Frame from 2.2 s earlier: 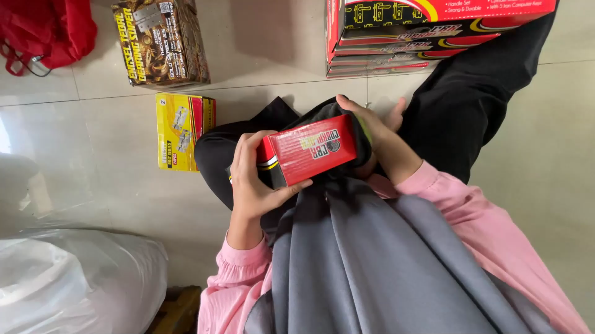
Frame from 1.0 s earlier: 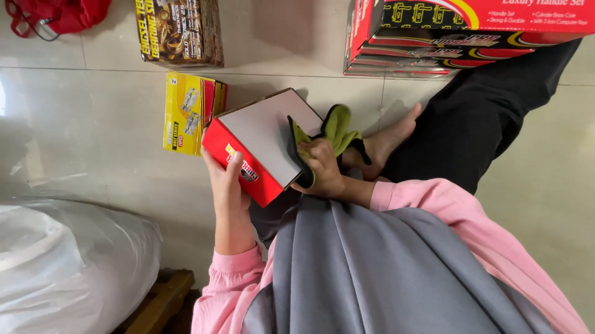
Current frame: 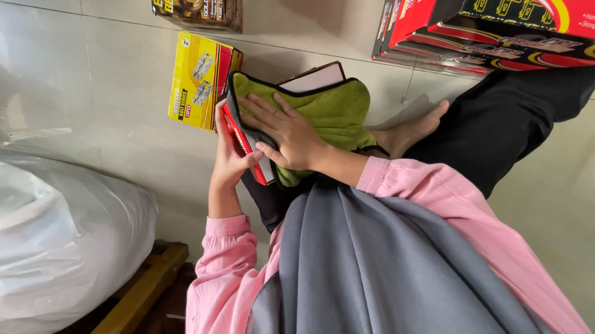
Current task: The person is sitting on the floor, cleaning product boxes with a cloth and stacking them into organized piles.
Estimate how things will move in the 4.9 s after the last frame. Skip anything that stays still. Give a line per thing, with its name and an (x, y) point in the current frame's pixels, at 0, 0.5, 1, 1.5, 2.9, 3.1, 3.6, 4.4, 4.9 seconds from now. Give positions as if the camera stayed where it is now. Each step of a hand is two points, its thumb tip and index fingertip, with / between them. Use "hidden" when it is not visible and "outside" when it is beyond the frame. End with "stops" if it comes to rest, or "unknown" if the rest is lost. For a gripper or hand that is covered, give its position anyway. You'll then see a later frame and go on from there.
red Cobralock handle set box: (286, 121) (295, 126) (298, 121) (294, 126) (297, 124) (298, 125) (297, 126) (297, 123) (292, 132)
green and gray cleaning cloth: (305, 119) (346, 124) (343, 123) (372, 116) (336, 149) (337, 154) (382, 132) (401, 124) (358, 110)
left hand: (261, 152)/(222, 94) (264, 156)/(229, 101) (265, 155)/(227, 96) (270, 155)/(239, 105) (258, 157)/(225, 108) (256, 159)/(225, 109) (263, 158)/(231, 108) (262, 158)/(228, 104) (258, 158)/(223, 105)
right hand: (257, 145)/(237, 113) (305, 130)/(304, 95) (279, 160)/(266, 123) (333, 104)/(339, 72) (287, 193)/(272, 155) (295, 202)/(273, 179) (340, 165)/(337, 133) (352, 160)/(348, 127) (333, 63)/(330, 52)

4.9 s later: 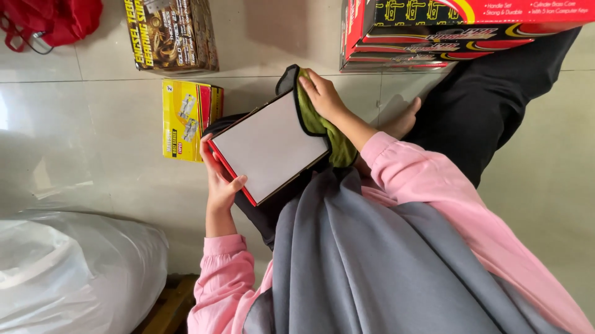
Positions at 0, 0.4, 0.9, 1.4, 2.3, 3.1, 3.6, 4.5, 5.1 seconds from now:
red Cobralock handle set box: (270, 147) (273, 141) (300, 160) (388, 163) outside outside outside outside outside
green and gray cleaning cloth: (318, 116) (343, 126) (349, 120) (349, 120) (349, 120) (349, 120) (349, 120) (323, 138) (294, 215)
left hand: (240, 176)/(202, 133) (236, 175)/(198, 131) (281, 213)/(243, 149) (311, 212)/(296, 221) (440, 21)/outside (443, 16)/outside (416, 24)/outside (330, 137)/(331, 111) (254, 176)/(267, 149)
right hand: (302, 79)/(298, 69) (322, 86)/(321, 89) (346, 123)/(337, 141) (553, 167)/(486, 67) outside outside outside (346, 122)/(338, 117) (444, 135)/(419, 146)

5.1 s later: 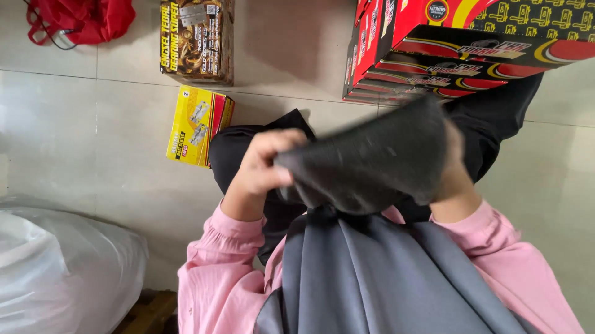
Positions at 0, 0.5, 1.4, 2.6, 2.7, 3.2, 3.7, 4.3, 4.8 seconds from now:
green and gray cleaning cloth: (363, 158) (332, 165) (313, 109) (324, 54) (327, 44) (296, 3) outside (262, 64) (344, 129)
left hand: (285, 164)/(297, 143) (298, 185)/(295, 148) (311, 116)/(311, 104) (347, 61)/(343, 43) (349, 52)/(346, 30) outside (280, 0)/outside (283, 69)/(266, 44) (340, 118)/(339, 117)
right hand: (452, 139)/(429, 150) (387, 173)/(384, 136) (327, 114)/(330, 100) (343, 162)/(340, 158) (343, 161)/(340, 158) (348, 160)/(343, 159) (345, 159)/(339, 158) (343, 163)/(338, 159) (332, 145)/(353, 111)

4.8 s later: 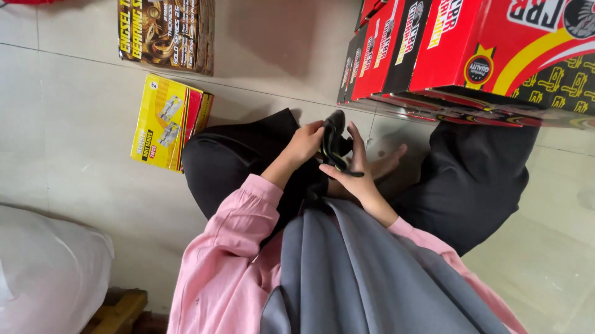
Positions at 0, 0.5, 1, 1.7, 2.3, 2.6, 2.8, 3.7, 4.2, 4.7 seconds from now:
green and gray cleaning cloth: (336, 141) (330, 94) (320, 46) (303, 89) outside (289, 123) (314, 124) (329, 124) (397, 151) (425, 193)
left hand: (332, 128)/(330, 122) (243, 77)/(243, 72) (257, 75)/(257, 69) (251, 65)/(251, 60) (252, 67)/(252, 61) (247, 66)/(246, 58) (243, 65)/(242, 56) (241, 73)/(240, 66) (238, 79)/(237, 72) (286, 107)/(290, 97)
right hand: (321, 163)/(348, 126) (313, 111)/(329, 88) (293, 42)/(326, 22) (284, 116)/(279, 86) (252, 26)/outside (285, 136)/(280, 128) (315, 99)/(307, 98) (336, 147)/(321, 141) (405, 160)/(401, 148) (445, 198)/(461, 171)

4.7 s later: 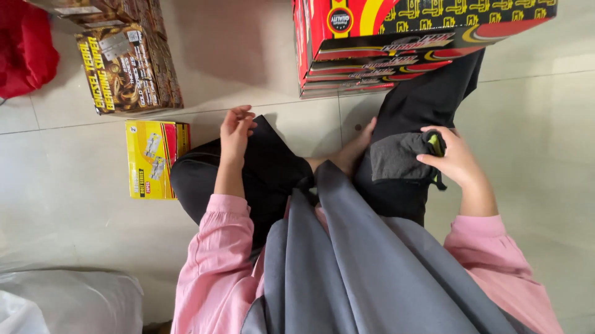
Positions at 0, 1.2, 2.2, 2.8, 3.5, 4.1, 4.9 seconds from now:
red Cobralock handle set box: (432, 20) outside (238, 104) (235, 67) outside outside outside
green and gray cleaning cloth: (405, 158) (398, 146) stops
left hand: (247, 116)/(248, 106) (283, 47)/outside (187, 112)/(193, 112) (193, 77)/(202, 96) (193, 5)/(202, 45) (237, 36)/outside (224, 39)/(211, 4)
right hand: (421, 156)/(429, 126) (474, 36)/outside (282, 102)/(281, 99) (287, 72)/(283, 85) (272, 10)/(283, 41) (249, 48)/(255, 6) (250, 62)/(249, 10)

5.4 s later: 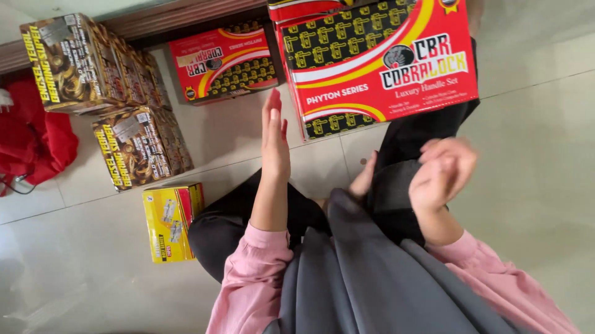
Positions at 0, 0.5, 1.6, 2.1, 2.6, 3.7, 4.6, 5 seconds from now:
red Cobralock handle set box: (379, 65) (372, 59) (217, 128) (210, 59) (213, 57) (217, 52) (213, 58) (213, 58)
red Cobralock handle set box: (327, 106) (327, 106) (327, 106) (327, 106) (327, 106) (327, 106) (340, 79) (336, 83)
left hand: (275, 111)/(272, 91) (318, 108)/(281, 77) (186, 172)/(185, 164) (190, 103)/(178, 101) (207, 103)/(174, 94) (219, 100)/(182, 100) (286, 115)/(271, 93) (299, 116)/(279, 100)
right hand: (429, 158)/(429, 155) (443, 108)/(449, 84) (269, 138)/(280, 123) (261, 74)/(272, 71) (243, 87)/(272, 68) (256, 88)/(281, 77) (441, 105)/(430, 81) (396, 110)/(406, 88)

